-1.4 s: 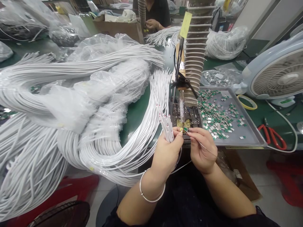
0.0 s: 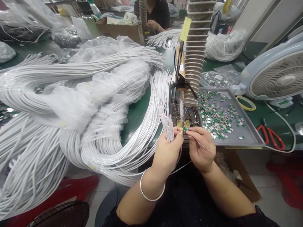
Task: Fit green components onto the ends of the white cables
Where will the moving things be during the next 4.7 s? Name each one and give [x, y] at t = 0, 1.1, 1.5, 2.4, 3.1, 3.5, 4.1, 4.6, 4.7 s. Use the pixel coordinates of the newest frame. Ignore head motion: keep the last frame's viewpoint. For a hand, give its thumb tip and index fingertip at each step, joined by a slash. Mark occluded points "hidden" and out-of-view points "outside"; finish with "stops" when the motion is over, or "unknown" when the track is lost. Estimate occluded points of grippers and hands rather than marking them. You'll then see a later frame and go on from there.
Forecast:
bunch of white cables: [168, 129] [168, 130] [169, 133] [173, 132] [173, 129] [172, 129] [173, 133] [173, 149] [169, 148]
thin solder wire: [202, 146] [202, 146] [203, 146] [204, 140] [199, 140] [199, 139] [198, 140] [212, 140] [216, 143]
small green circuit board connector: [185, 129] [185, 130] [185, 134] [185, 133] [182, 128] [182, 127] [182, 130] [191, 150] hidden
left hand: [182, 134]/[181, 138] [183, 134]/[181, 139] [182, 138]/[182, 141] [184, 138]/[184, 140] [180, 133]/[180, 135] [180, 132]/[180, 134] [180, 135]/[181, 137] [182, 148]/[185, 153] [181, 147]/[182, 156]
right hand: [191, 137]/[186, 133] [191, 137]/[185, 134] [194, 139]/[188, 134] [198, 139]/[193, 135] [192, 137]/[188, 135] [191, 136]/[187, 135] [192, 138]/[187, 137] [211, 140]/[206, 141] [220, 140]/[209, 142]

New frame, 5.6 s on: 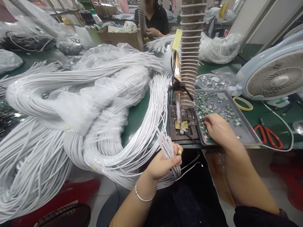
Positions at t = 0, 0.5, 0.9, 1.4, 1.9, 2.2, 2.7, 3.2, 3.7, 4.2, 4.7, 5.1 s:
bunch of white cables: [168, 148] [168, 147] [167, 144] [165, 141] [167, 138] [167, 138] [166, 137] [166, 134] [166, 133] [167, 133] [166, 131] [164, 128]
thin solder wire: [222, 127] [221, 129] [216, 143] [209, 148] [204, 147] [201, 147] [200, 149] [201, 155] [200, 154] [200, 152] [200, 150] [199, 148]
small green circuit board connector: hidden [204, 122] [200, 137] [192, 139] [186, 139] [184, 140] [183, 140] [182, 138] [182, 136] [184, 136] [182, 133] [182, 131]
left hand: [182, 158]/[175, 155] [179, 157]/[179, 151] [181, 151]/[178, 151] [182, 145]/[180, 143] [181, 141]/[181, 142] [182, 142]/[182, 146] [181, 143]/[181, 145] [182, 139]/[181, 138] [181, 137]/[180, 137] [182, 139]/[180, 141] [181, 136]/[181, 136] [180, 134]/[180, 133]
right hand: [206, 121]/[203, 121] [209, 124]/[205, 124] [204, 138]/[202, 140] [197, 144]/[194, 141] [192, 143]/[189, 140] [190, 143]/[187, 141] [191, 145]/[187, 140] [192, 151]/[187, 144] [191, 150]/[185, 144] [192, 147]/[186, 142] [191, 144]/[185, 139] [190, 142]/[184, 137]

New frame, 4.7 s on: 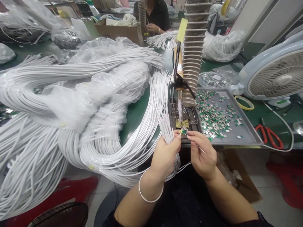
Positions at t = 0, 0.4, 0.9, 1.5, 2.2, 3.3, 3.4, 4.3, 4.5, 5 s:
bunch of white cables: [166, 129] [165, 127] [165, 126] [165, 126] [169, 131] [169, 126] [169, 126] [168, 125] [168, 125] [171, 136]
thin solder wire: [202, 149] [201, 147] [201, 146] [201, 148] [200, 147] [200, 143] [200, 143] [198, 141] [198, 142] [200, 149]
left hand: [182, 135]/[182, 135] [181, 133]/[181, 132] [182, 132]/[180, 130] [182, 132]/[181, 131] [183, 139]/[184, 142] [180, 133]/[181, 136] [180, 133]/[180, 135] [179, 132]/[179, 134] [179, 132]/[179, 134] [181, 139]/[183, 143]
right hand: [192, 144]/[187, 139] [192, 141]/[186, 136] [191, 140]/[186, 135] [191, 140]/[185, 135] [191, 139]/[186, 137] [191, 138]/[185, 135] [191, 138]/[185, 135] [189, 136]/[183, 133] [189, 137]/[183, 134] [189, 143]/[184, 139]

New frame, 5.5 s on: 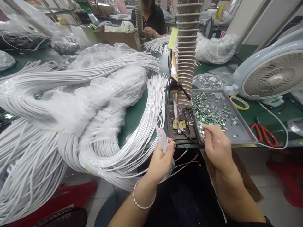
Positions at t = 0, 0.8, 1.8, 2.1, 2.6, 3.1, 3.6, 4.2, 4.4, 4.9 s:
bunch of white cables: [163, 141] [162, 141] [166, 142] [166, 142] [165, 140] [163, 136] [163, 135] [163, 131] stops
thin solder wire: [214, 137] [222, 131] [200, 147] [199, 147] [198, 149] [198, 150] [197, 151] [195, 149] stops
small green circuit board connector: hidden [204, 121] [182, 139] [182, 140] [181, 141] [180, 137] [180, 135] [179, 132] stops
left hand: [172, 142]/[173, 144] [176, 142]/[172, 141] [180, 142]/[179, 150] [179, 143]/[180, 150] [178, 143]/[179, 148] [178, 139]/[178, 138] [178, 139]/[178, 137] [178, 134]/[177, 133] stops
right hand: [207, 132]/[201, 128] [207, 125]/[202, 123] [187, 144]/[184, 141] [186, 144]/[184, 142] [187, 144]/[183, 142] [191, 147]/[186, 141] [188, 145]/[182, 141] [185, 141]/[180, 136] stops

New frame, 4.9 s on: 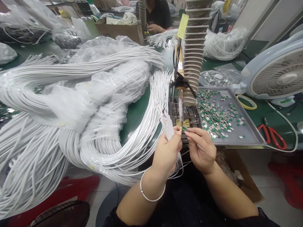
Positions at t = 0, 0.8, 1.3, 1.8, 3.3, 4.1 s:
thin solder wire: [201, 148] [202, 151] [202, 145] [202, 142] [203, 139] [200, 145]
small green circuit board connector: [184, 129] [184, 131] [185, 136] [184, 131] [184, 130] [184, 133]
left hand: [184, 131]/[181, 130] [183, 134]/[182, 133] [182, 138]/[181, 142] [180, 132]/[179, 134] [180, 130]/[180, 133] [180, 135]/[179, 138]

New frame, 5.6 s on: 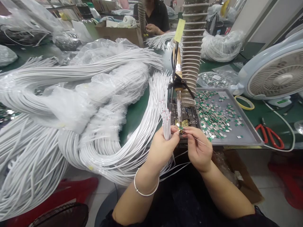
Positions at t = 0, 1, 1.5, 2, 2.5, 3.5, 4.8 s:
bunch of white cables: [167, 126] [169, 134] [166, 146] [165, 143] [164, 142] [169, 138] [168, 131]
thin solder wire: [198, 141] [198, 145] [212, 155] [227, 124] [220, 122] [202, 146] [200, 148]
small green circuit board connector: hidden hidden hidden hidden [207, 117] [183, 137] [182, 131]
left hand: [179, 132]/[178, 133] [180, 139]/[180, 141] [178, 145]/[182, 150] [176, 143]/[178, 144] [177, 141]/[178, 142] [182, 139]/[181, 142] [179, 133]/[179, 133]
right hand: [189, 137]/[184, 133] [190, 141]/[183, 138] [201, 148]/[195, 142] [212, 121]/[209, 119] [210, 120]/[205, 118] [188, 142]/[185, 139] [190, 140]/[183, 136]

